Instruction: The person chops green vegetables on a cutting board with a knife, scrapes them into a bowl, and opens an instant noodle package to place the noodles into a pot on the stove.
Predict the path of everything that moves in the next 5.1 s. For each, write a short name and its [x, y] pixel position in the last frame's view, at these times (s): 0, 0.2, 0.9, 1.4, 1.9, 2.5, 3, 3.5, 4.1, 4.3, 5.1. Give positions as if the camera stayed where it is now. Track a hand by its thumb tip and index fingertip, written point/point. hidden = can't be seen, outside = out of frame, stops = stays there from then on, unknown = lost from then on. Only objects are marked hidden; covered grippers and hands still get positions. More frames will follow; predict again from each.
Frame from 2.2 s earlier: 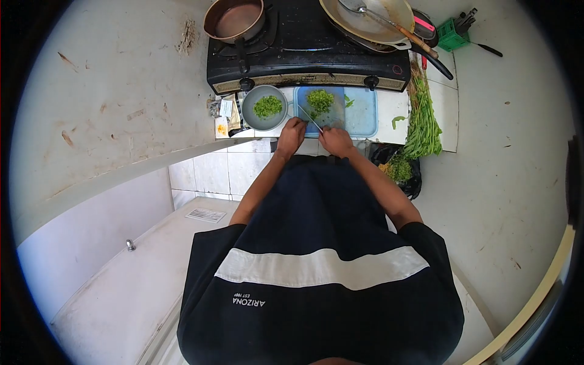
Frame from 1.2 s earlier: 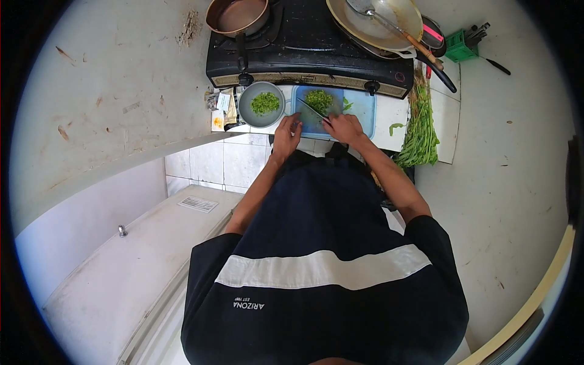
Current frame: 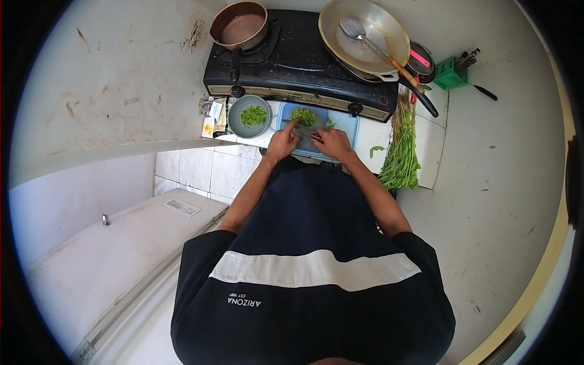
red-handled kitchen knife: [308, 134] [317, 139] [352, 151] [346, 158] [351, 156] [362, 141] [361, 147] [357, 143] [359, 144] [357, 147] [355, 155]
left hand: [298, 135]/[299, 116] [298, 137]/[296, 118] [317, 128]/[322, 122] [326, 122]/[334, 126] [340, 129]/[343, 129] [335, 135]/[339, 135] [328, 142]/[337, 141] [333, 137]/[341, 137] [329, 125]/[337, 124] [328, 121]/[337, 121] [328, 123]/[332, 124]
right hand: [314, 139]/[321, 134] [324, 144]/[331, 143] [350, 160]/[351, 164] [340, 165]/[337, 169] [342, 157]/[338, 160] [344, 139]/[348, 142] [339, 146]/[347, 147] [339, 146]/[344, 144] [338, 147]/[345, 147] [337, 151]/[344, 151] [336, 158]/[342, 159]

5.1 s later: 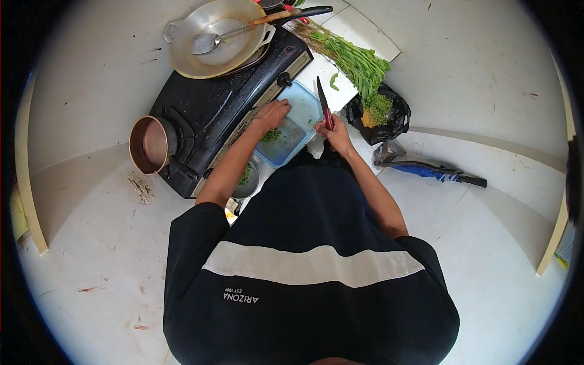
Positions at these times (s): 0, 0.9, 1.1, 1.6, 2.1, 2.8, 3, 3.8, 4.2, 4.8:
red-handled kitchen knife: [325, 107] [301, 93] [297, 91] [295, 86] [291, 87] [289, 125] [290, 121] [292, 151] stops
small leafy green sprigs: hidden [300, 112] [300, 116] [298, 114] [304, 118] [313, 150] [304, 154] [268, 154] stops
left hand: [282, 113]/[285, 109] [301, 110]/[302, 108] [299, 111]/[300, 109] [297, 110]/[296, 109] [298, 113]/[298, 112] [305, 145]/[307, 143] [296, 150]/[296, 149] [268, 154]/[267, 153] stops
right hand: [317, 125]/[322, 121] [309, 113]/[313, 105] [304, 113]/[310, 104] [300, 108]/[303, 100] [301, 109]/[301, 101] [304, 139]/[301, 132] [300, 133]/[300, 128] [299, 155]/[305, 150] [297, 158]/[302, 150] [294, 155]/[300, 148]

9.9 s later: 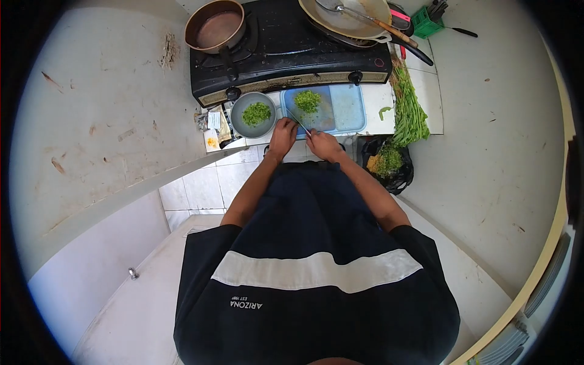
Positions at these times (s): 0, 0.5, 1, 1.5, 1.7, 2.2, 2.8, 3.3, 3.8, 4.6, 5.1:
red-handled kitchen knife: [306, 130] [307, 132] [306, 131] [306, 127] [305, 132] [302, 120] [302, 121] [358, 116] [362, 109] [374, 138] [317, 139]
blue plastic cutting board: [324, 110] [324, 110] [324, 110] [324, 110] [324, 110] [324, 110] [324, 110] [324, 110] [324, 110] [319, 133] [267, 137]
pile of chopped greens: [308, 101] [308, 101] [308, 101] [308, 101] [308, 101] [308, 101] [308, 101] [308, 101] [308, 102] [301, 122] [245, 126]
left hand: [296, 126]/[296, 122] [295, 124]/[295, 122] [294, 125]/[295, 122] [292, 129]/[295, 123] [291, 132]/[294, 124] [288, 134]/[293, 123] [294, 121]/[308, 109] [298, 127]/[297, 106] [306, 122]/[284, 110] [273, 141]/[259, 120] [210, 126]/[221, 124]
right hand: [306, 136]/[313, 133] [309, 141]/[317, 138] [309, 139]/[316, 135] [309, 134]/[317, 132] [306, 139]/[315, 137] [304, 128]/[312, 126] [308, 134]/[315, 133] [356, 124]/[362, 121] [366, 119]/[368, 112] [367, 148]/[371, 149] [317, 146]/[323, 149]

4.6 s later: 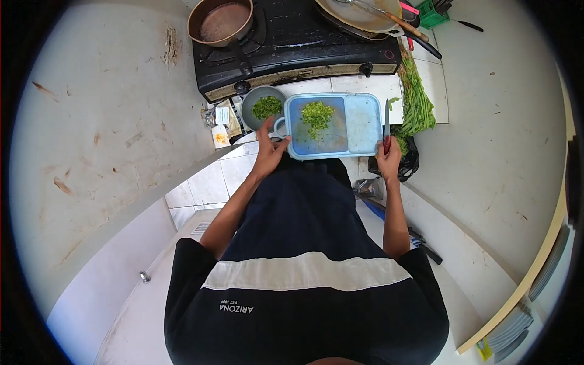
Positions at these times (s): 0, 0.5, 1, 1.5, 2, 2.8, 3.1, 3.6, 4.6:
red-handled kitchen knife: [387, 130] [333, 133] [266, 144] [268, 140] [272, 109] [270, 113] [275, 130] [275, 116] [283, 109]
blue plastic cutting board: [333, 126] [280, 132] [278, 134] [279, 141] stops
pile of chopped greens: [317, 116] [260, 121] [262, 120] [258, 126] [266, 100] stops
left hand: [290, 135]/[273, 115] [221, 123]/[232, 120] [219, 117]/[230, 117] [222, 124]/[234, 123] stops
right hand: [381, 140]/[385, 141] [334, 140]/[340, 142] [277, 149]/[285, 140] [276, 143]/[283, 136] [280, 113]/[289, 108] [275, 118]/[282, 113] [284, 134]/[291, 129] [281, 118]/[290, 115] [289, 112]/[298, 107]

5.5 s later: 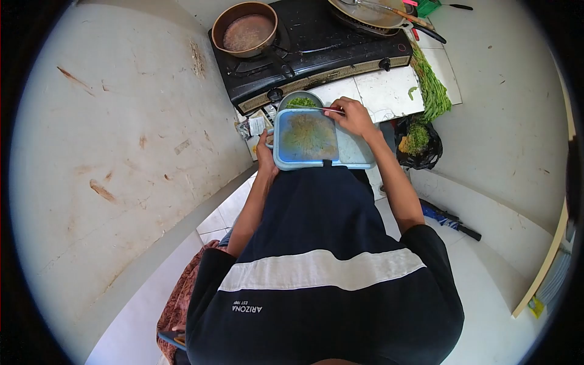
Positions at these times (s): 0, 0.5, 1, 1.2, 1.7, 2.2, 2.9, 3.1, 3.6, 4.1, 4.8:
red-handled kitchen knife: [322, 109] [400, 105] [432, 103] [427, 93] [411, 82] [414, 82] [364, 89] [358, 88] stops
blue plastic cutting board: [324, 140] [350, 128] [380, 112] [378, 107] [368, 100] stops
left hand: [263, 128]/[276, 129] [290, 111]/[302, 113] [337, 92]/[344, 95] [337, 95]/[336, 101] [335, 103]/[324, 104] [352, 96]/[342, 92] [339, 91]/[330, 88] [339, 86]/[325, 86] [323, 89]/[325, 85] [257, 124]/[255, 121] [267, 132]/[256, 136]
right hand: [327, 111]/[333, 108] [395, 117]/[405, 116] [422, 112]/[426, 110] [420, 102]/[424, 98] [407, 90]/[410, 86] [412, 90]/[415, 92] [384, 89]/[381, 84] [376, 86]/[372, 82] [379, 85]/[380, 76] [355, 97]/[354, 88] [318, 114]/[315, 96]

